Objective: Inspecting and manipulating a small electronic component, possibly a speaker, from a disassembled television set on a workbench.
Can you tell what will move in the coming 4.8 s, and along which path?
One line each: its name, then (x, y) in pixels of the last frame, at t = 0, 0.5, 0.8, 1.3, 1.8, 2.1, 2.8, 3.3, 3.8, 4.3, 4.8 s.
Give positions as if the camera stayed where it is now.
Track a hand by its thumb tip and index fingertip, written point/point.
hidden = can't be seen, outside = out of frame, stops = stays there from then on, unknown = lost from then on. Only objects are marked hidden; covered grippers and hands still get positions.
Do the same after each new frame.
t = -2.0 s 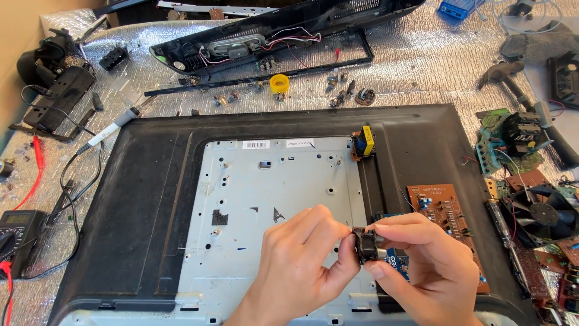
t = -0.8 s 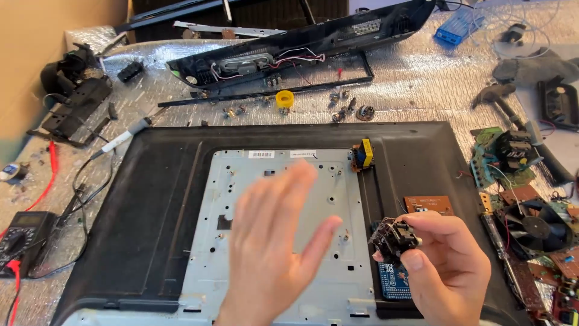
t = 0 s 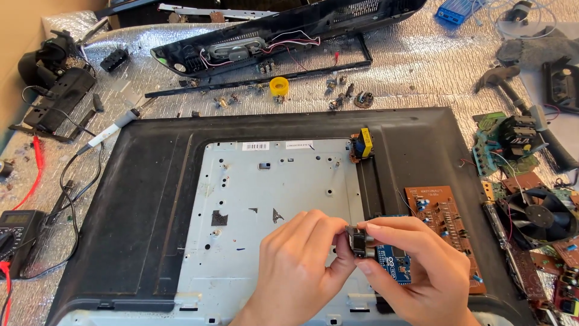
small black RCA jack block on circuit board fragment: (358, 242) (366, 239) (374, 238) (365, 239) (376, 240) (364, 245) (367, 242) (373, 241) (394, 236) (389, 241) (392, 245)
left hand: (347, 232)/(341, 238) (346, 232)/(342, 239) (344, 232)/(347, 236) (346, 236)/(344, 236) (351, 241)/(352, 241) (350, 243)/(342, 246) (346, 238)/(340, 241) (351, 246)/(344, 248) (359, 249)/(355, 235) (371, 253)/(378, 254) (372, 256)/(376, 258)
right hand: (362, 259)/(373, 230) (374, 256)/(383, 225) (386, 255)/(391, 224) (374, 256)/(383, 227) (387, 258)/(394, 226) (371, 263)/(382, 231) (376, 260)/(384, 228) (386, 256)/(387, 223) (418, 237)/(406, 215) (405, 245)/(399, 222) (409, 249)/(404, 226)

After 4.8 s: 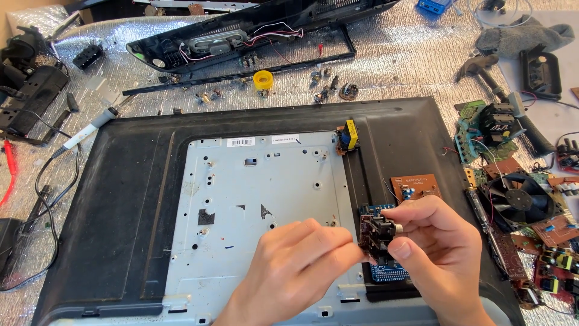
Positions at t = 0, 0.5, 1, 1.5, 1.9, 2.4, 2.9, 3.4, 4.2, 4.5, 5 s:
small black RCA jack block on circuit board fragment: (378, 235) (384, 251) (386, 249) (385, 256) (377, 256) (382, 261) (381, 263) (388, 266) (388, 273) (388, 277) (387, 281)
left hand: (358, 247)/(362, 249) (348, 256)/(363, 261) (345, 259)/(365, 258) (342, 257)/(360, 272) (352, 266)/(370, 277) (356, 267)/(371, 280) (359, 266)/(374, 277) (364, 271)/(366, 277) (360, 293)/(361, 267) (357, 282)/(363, 272) (361, 285)/(364, 272)
right hand: (394, 238)/(389, 215) (405, 266)/(399, 228) (404, 264)/(402, 226) (404, 266)/(395, 228) (397, 258)/(381, 236) (404, 263)/(384, 236) (404, 268)/(385, 238) (415, 273)/(397, 237) (404, 294)/(401, 246) (407, 303)/(404, 249) (407, 305)/(401, 252)

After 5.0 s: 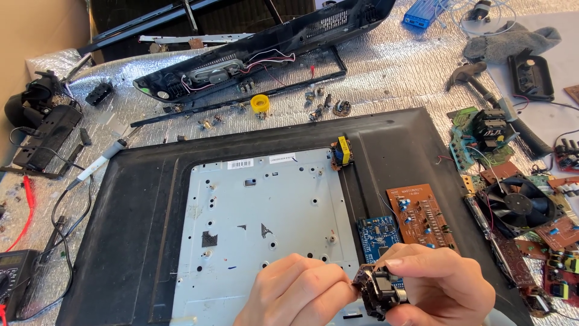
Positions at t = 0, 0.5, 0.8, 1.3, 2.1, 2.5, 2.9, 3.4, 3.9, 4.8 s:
small black RCA jack block on circuit board fragment: (380, 290) (384, 290) (382, 290) (383, 290) (367, 260) (357, 253) (351, 253) (349, 253) (357, 256) (362, 244)
left hand: (354, 294)/(357, 282) (352, 296)/(355, 290) (352, 291)/(356, 287) (353, 291)/(354, 291) (341, 260)/(337, 261) (332, 251)/(329, 252) (328, 249)/(323, 258) (339, 251)/(318, 263) (328, 252)/(325, 261) (347, 254)/(330, 265)
right hand: (399, 312)/(393, 261) (405, 311)/(395, 260) (403, 312)/(396, 261) (405, 310)/(393, 261) (383, 283)/(392, 239) (366, 266)/(380, 232) (357, 263)/(367, 234) (356, 264)/(368, 234) (364, 264)/(378, 234) (372, 256)/(373, 214)

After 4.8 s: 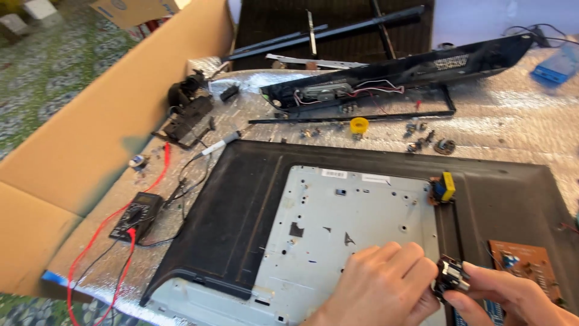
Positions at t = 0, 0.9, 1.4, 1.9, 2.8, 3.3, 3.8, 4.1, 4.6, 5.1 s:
small black RCA jack block on circuit board fragment: (451, 277) (461, 268) (464, 268) (468, 268) (464, 277) (445, 277) (448, 283) (450, 281) (445, 285) (467, 286)
left hand: (439, 277)/(417, 282) (453, 294)/(420, 307) (415, 243)/(397, 206) (444, 301)/(456, 278) (431, 260)/(430, 262) (425, 261)/(409, 268) (430, 268)/(412, 273) (423, 266)/(413, 271) (431, 269)/(414, 270) (421, 268)/(419, 272)
right hand: (455, 297)/(465, 254) (471, 252)/(452, 255) unknown

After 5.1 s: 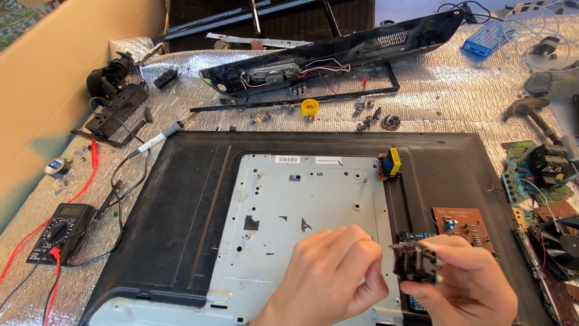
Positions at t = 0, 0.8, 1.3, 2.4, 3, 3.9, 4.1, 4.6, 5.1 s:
small black RCA jack block on circuit board fragment: (415, 263) (419, 255) (422, 253) (413, 247) (415, 247) (414, 254) (416, 253) (418, 256) (412, 256)
left hand: (372, 255)/(370, 260) (382, 260)/(387, 259) (388, 283)/(398, 268) (379, 268)/(390, 278) (386, 275)/(391, 271) (376, 251)/(388, 262) (388, 256)/(389, 261) (382, 252)/(397, 267) (383, 265)/(395, 271)
right hand: (408, 284)/(429, 250) (419, 269)/(430, 239) (425, 265)/(425, 242) (415, 245)/(411, 235) (422, 251)/(414, 233) (420, 263)/(406, 235) (427, 262)/(409, 233) (427, 262)/(408, 229) (413, 259)/(397, 232)

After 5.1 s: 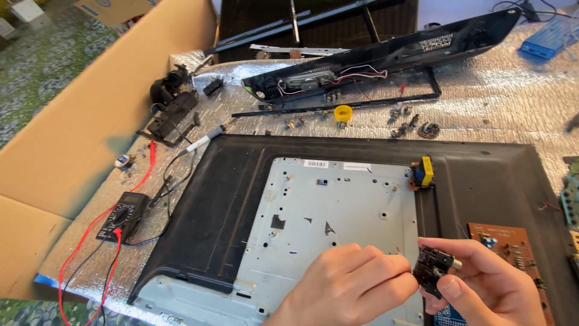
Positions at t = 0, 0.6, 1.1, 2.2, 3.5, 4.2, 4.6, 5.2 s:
small black RCA jack block on circuit board fragment: (434, 271) (432, 269) (427, 264) (430, 270) (402, 274) (404, 270) (402, 272) (399, 272)
left hand: (396, 274)/(408, 282) (412, 309)/(410, 287) (399, 281)/(407, 283) (403, 278)/(404, 280) (388, 257)/(389, 259) (389, 255)/(387, 261) (394, 257)/(384, 267) (383, 251)/(379, 268)
right hand: (440, 276)/(425, 245) (439, 275)/(426, 242) (431, 273)/(421, 241) (434, 276)/(425, 242) (401, 288)/(403, 258) (400, 285)/(406, 261) stops

